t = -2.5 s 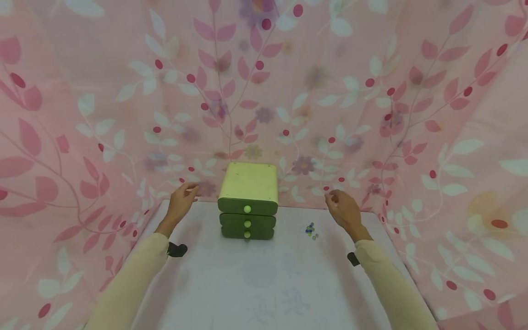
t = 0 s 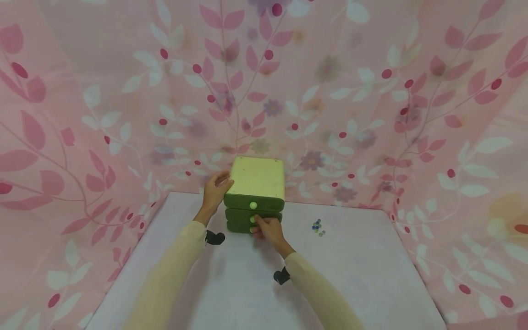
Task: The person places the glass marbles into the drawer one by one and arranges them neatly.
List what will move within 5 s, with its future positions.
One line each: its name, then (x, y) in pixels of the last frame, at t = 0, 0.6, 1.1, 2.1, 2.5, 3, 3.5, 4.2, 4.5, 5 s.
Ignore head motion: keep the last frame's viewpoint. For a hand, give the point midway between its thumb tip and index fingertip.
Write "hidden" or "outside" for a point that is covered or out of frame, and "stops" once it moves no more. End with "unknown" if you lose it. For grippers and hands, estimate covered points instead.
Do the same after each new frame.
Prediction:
green plastic drawer with round knob: (252, 216) (253, 216) (253, 216) (253, 220) (253, 220) (253, 222) (253, 223) stops
right hand: (252, 222) (249, 222) (248, 222) (248, 227) (247, 229) (247, 232) (246, 235) (246, 240) stops

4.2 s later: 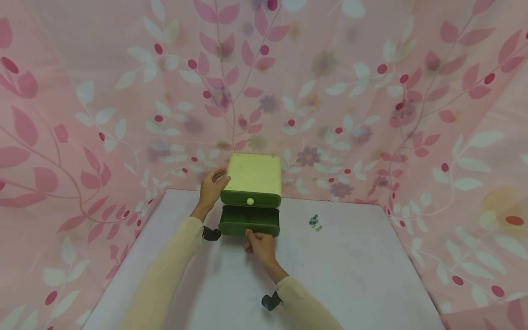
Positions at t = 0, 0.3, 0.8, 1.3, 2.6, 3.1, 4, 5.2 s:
right hand: (243, 236) (243, 237) (242, 239) (242, 243) (249, 249) (275, 248) (317, 226) (316, 229)

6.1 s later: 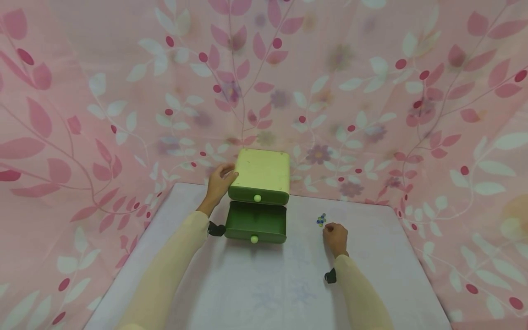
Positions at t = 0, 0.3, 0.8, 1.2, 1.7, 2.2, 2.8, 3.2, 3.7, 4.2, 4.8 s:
yellowish glass marble: (325, 228) (325, 228) (323, 226) (323, 223) (320, 219) (318, 215) (314, 211) (307, 209) (298, 208) (288, 211) (279, 215)
right hand: (325, 230) (325, 229) (324, 227) (323, 225) (320, 221) (317, 214) (313, 211) (306, 208) (298, 207) (288, 210) (278, 215)

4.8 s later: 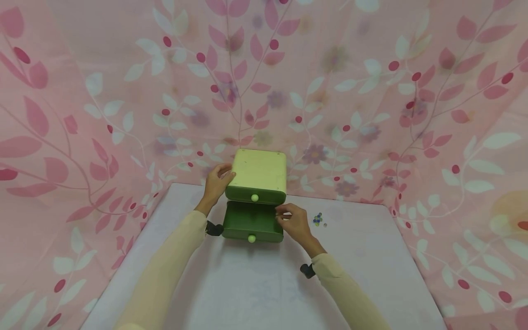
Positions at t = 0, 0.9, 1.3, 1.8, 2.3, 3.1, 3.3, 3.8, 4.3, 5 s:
yellowish glass marble: (276, 214) (269, 219) (269, 221) (268, 223) stops
right hand: (275, 214) (268, 222) (267, 224) (267, 225) (266, 226) (265, 225) (266, 226) (266, 227) stops

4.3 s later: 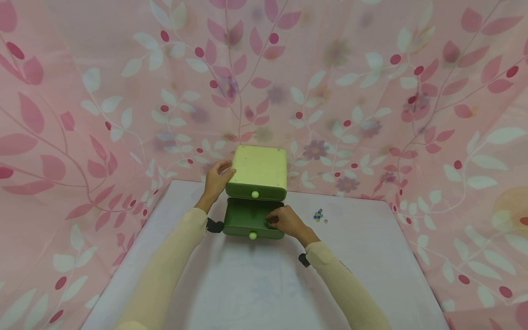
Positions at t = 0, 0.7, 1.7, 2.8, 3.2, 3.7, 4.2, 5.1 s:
right hand: (265, 224) (266, 226) (266, 225) (265, 216) (271, 213) (286, 208) (306, 205) (324, 215)

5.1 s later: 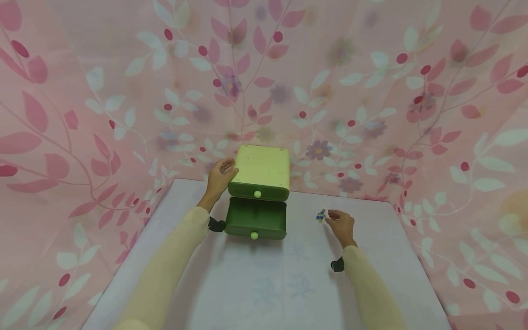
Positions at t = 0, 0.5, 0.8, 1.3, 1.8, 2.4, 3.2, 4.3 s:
blue-gray glass marble: (328, 221) (328, 221) (328, 221) (328, 220) (328, 220) (328, 219) (329, 217) (323, 207)
right hand: (327, 216) (328, 218) (328, 219) (327, 220) (327, 222) (328, 222) (329, 217) (323, 206)

